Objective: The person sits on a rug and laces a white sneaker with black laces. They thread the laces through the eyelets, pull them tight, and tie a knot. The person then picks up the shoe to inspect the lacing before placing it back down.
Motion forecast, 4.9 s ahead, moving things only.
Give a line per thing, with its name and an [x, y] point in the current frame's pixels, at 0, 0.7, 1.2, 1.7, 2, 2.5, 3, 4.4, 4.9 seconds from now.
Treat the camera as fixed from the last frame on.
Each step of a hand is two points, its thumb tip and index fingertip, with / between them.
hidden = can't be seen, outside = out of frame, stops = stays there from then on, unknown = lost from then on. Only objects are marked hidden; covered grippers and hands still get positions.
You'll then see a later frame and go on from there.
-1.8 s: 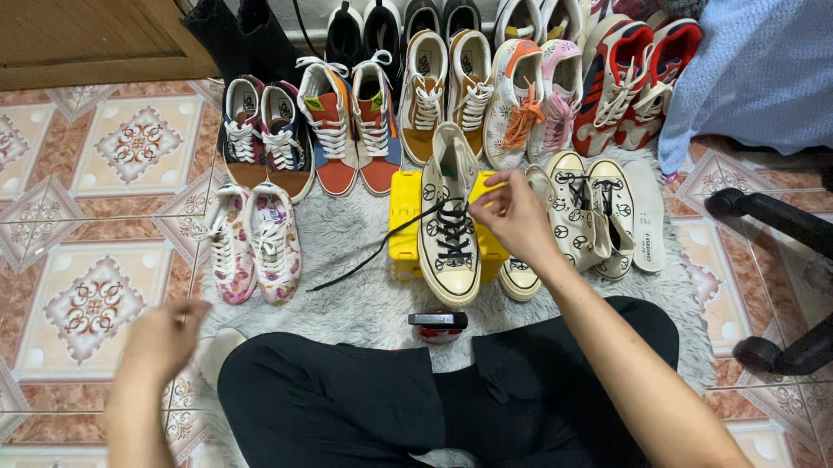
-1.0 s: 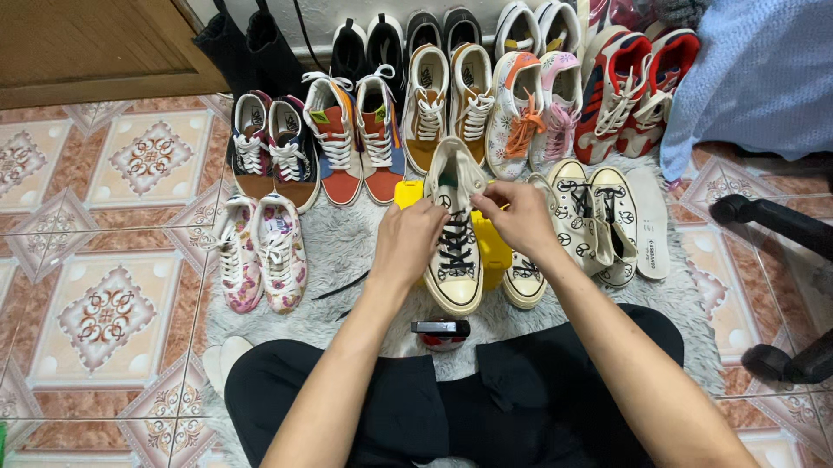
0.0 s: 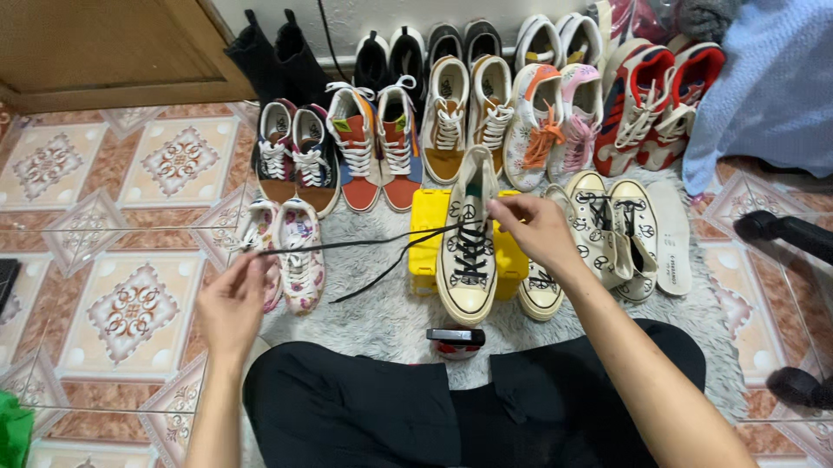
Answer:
black shoelace: [456, 231] [470, 233] [487, 237] [488, 234] [486, 237] [486, 246] [479, 227] [483, 232] [479, 235]
left hand: [262, 268]/[262, 254] [438, 202]/[446, 192] [486, 209]/[487, 211] [481, 211]/[482, 214] [481, 207]/[483, 211] [496, 214]/[497, 206] [494, 251]/[472, 206] [496, 237]/[487, 212] [486, 248]/[485, 202]
right hand: [489, 204]/[489, 205] [495, 200]/[494, 202] [505, 201]/[500, 206] [503, 200]/[498, 205] [503, 200]/[498, 205] [509, 213]/[502, 204] [681, 190]/[680, 184] [514, 212]/[514, 202] [493, 227]/[488, 225]

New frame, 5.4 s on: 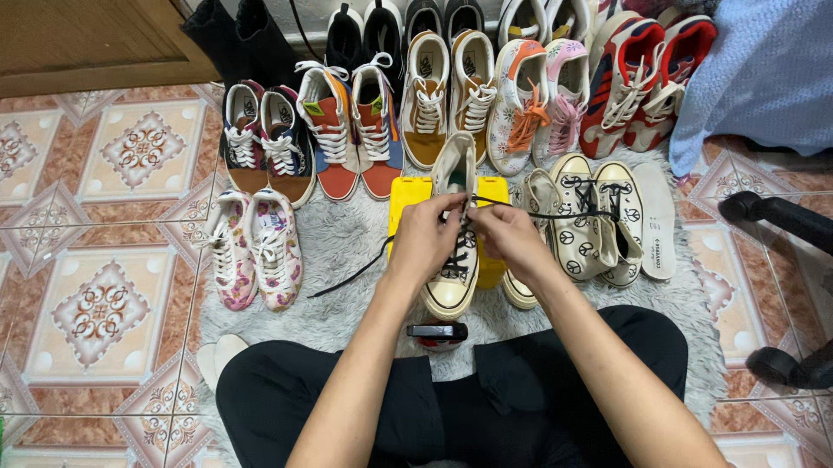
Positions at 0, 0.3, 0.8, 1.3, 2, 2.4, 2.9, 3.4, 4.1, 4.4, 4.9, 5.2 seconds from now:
black shoelace: [463, 224] [464, 223] [470, 217] [468, 210] [479, 183] [477, 185] [485, 205] [477, 210] [457, 223] stops
left hand: [453, 214]/[467, 195] [459, 208]/[469, 201] [455, 205]/[464, 195] [476, 212]/[463, 188] [475, 191]/[466, 154] [472, 193]/[458, 158] [477, 194]/[463, 165] [480, 201]/[473, 175] [439, 183]/[452, 177] [87, 46]/[83, 41] [117, 162]/[115, 158] [135, 263]/[133, 242]
right hand: [467, 212]/[474, 224] [470, 215]/[477, 222] [484, 215]/[498, 189] [489, 191]/[481, 185] [641, 148]/[639, 126] [799, 107]/[832, 87] [512, 192]/[506, 180] [482, 186]/[475, 181] [494, 180]/[464, 178] [496, 188]/[468, 187] [486, 182]/[468, 176] [513, 187]/[492, 169]

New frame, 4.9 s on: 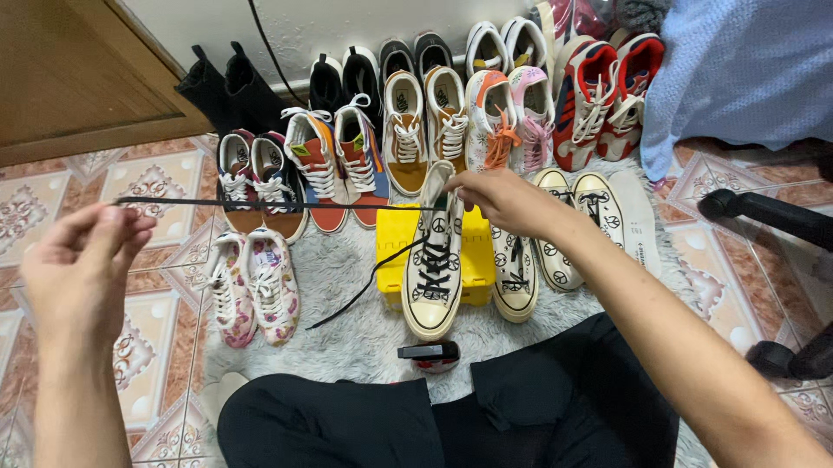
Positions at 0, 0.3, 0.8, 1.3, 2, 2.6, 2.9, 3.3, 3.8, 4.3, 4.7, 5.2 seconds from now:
white peace-sign high-top sneaker: [435, 257] [428, 258] [425, 270] [448, 256] stops
black shoelace: [433, 239] [426, 240] [421, 260] [440, 231] [447, 223] [451, 235] [449, 235] [449, 236] [446, 220] [461, 222] [457, 213] [450, 212]
left hand: [119, 210]/[118, 207] [134, 294]/[134, 276] [404, 297]/[406, 280] [448, 224]/[438, 206] [442, 223]/[433, 199] [439, 221]/[429, 196] [444, 218]/[422, 178] [452, 219]/[404, 162] [451, 234]/[434, 195] [455, 225]/[447, 191] [458, 229]/[447, 201] [453, 230]/[446, 207]
right hand: [460, 198]/[443, 195] [479, 201]/[459, 186] [468, 222]/[460, 210] [468, 214]/[460, 200] [452, 212]/[448, 206] [450, 217]/[447, 219] [455, 210]/[449, 210] [455, 208]/[450, 200] [558, 132]/[558, 120] [625, 125]/[621, 111] [473, 213]/[463, 200] [458, 209]/[459, 212]

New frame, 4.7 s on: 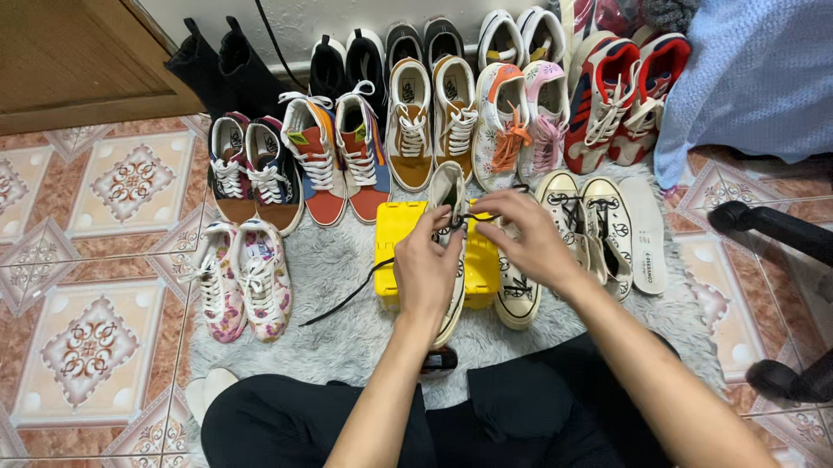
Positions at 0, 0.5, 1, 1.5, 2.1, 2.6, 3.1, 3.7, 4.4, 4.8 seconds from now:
white peace-sign high-top sneaker: [453, 261] [449, 260] [446, 262] [449, 262] [445, 262] [447, 264] [434, 269] [424, 268] [411, 316] [411, 316]
black shoelace: [459, 222] [452, 220] [455, 222] [464, 224] [463, 219] [469, 215] [435, 266] [410, 283] [392, 331] [400, 382]
left hand: [460, 240]/[450, 210] [454, 240]/[448, 215] [457, 235]/[455, 215] [462, 235]/[458, 221] [463, 223]/[464, 223] [467, 224]/[465, 215] [404, 263]/[396, 235] [373, 271]/[388, 284] [325, 347]/[345, 384] outside
right hand: [477, 224]/[467, 209] [461, 218]/[461, 220] [465, 228]/[463, 218] [477, 221]/[480, 213] [476, 210]/[476, 210] [477, 205]/[479, 203] [507, 245]/[513, 222] [412, 297]/[448, 222] [458, 305]/[443, 299] [445, 445]/[436, 342]

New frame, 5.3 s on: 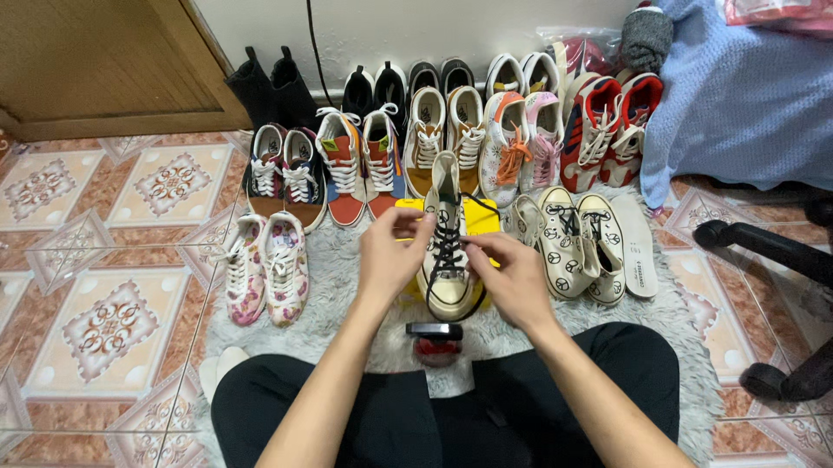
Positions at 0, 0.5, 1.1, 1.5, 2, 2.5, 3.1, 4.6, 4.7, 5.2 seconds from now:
black shoelace: [449, 242] [443, 241] [441, 236] [442, 243] [442, 210] [436, 213] [446, 229] [442, 241] stops
left hand: [431, 218]/[420, 215] [449, 205]/[432, 190] [426, 206]/[427, 201] [430, 210]/[434, 204] [363, 216]/[367, 218] [285, 234]/[284, 234] [213, 268]/[206, 266] [422, 213]/[426, 209] [425, 215]/[427, 210] [438, 222]/[430, 210]
right hand: [472, 249]/[466, 239] [450, 215]/[447, 212] [438, 203]/[438, 199] [435, 208]/[431, 203] [488, 182]/[486, 168] [443, 198]/[439, 190] [442, 221]/[439, 212] [441, 217]/[436, 219] [438, 219]/[434, 220] [444, 227]/[441, 225]

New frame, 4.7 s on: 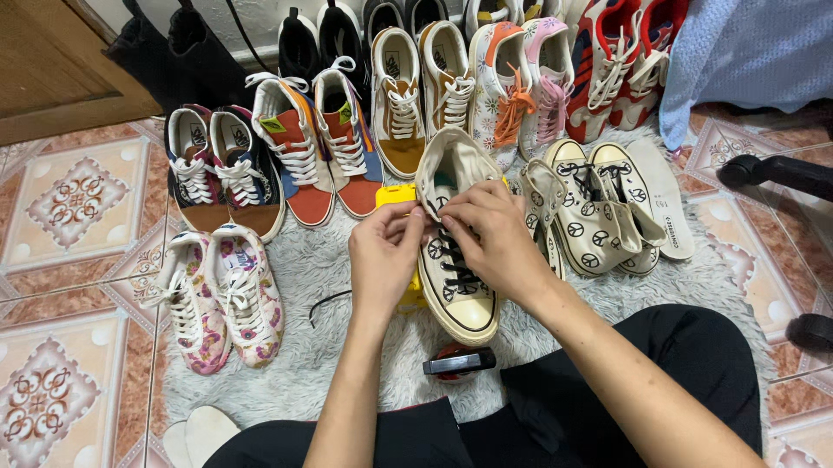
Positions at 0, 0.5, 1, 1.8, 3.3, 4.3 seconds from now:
black shoelace: [450, 247] [451, 243] [448, 238] [448, 231] [424, 200] [454, 237]
left hand: [422, 213]/[422, 203] [439, 219]/[425, 201] [433, 214]/[432, 201] [396, 208]/[404, 194] [72, 274]/[49, 307] [421, 189]/[417, 163]
right hand: [444, 220]/[437, 220] [453, 229]/[450, 228] [448, 213]/[447, 211] [463, 214]/[446, 214] [464, 241]/[450, 224] [446, 186]/[426, 176]

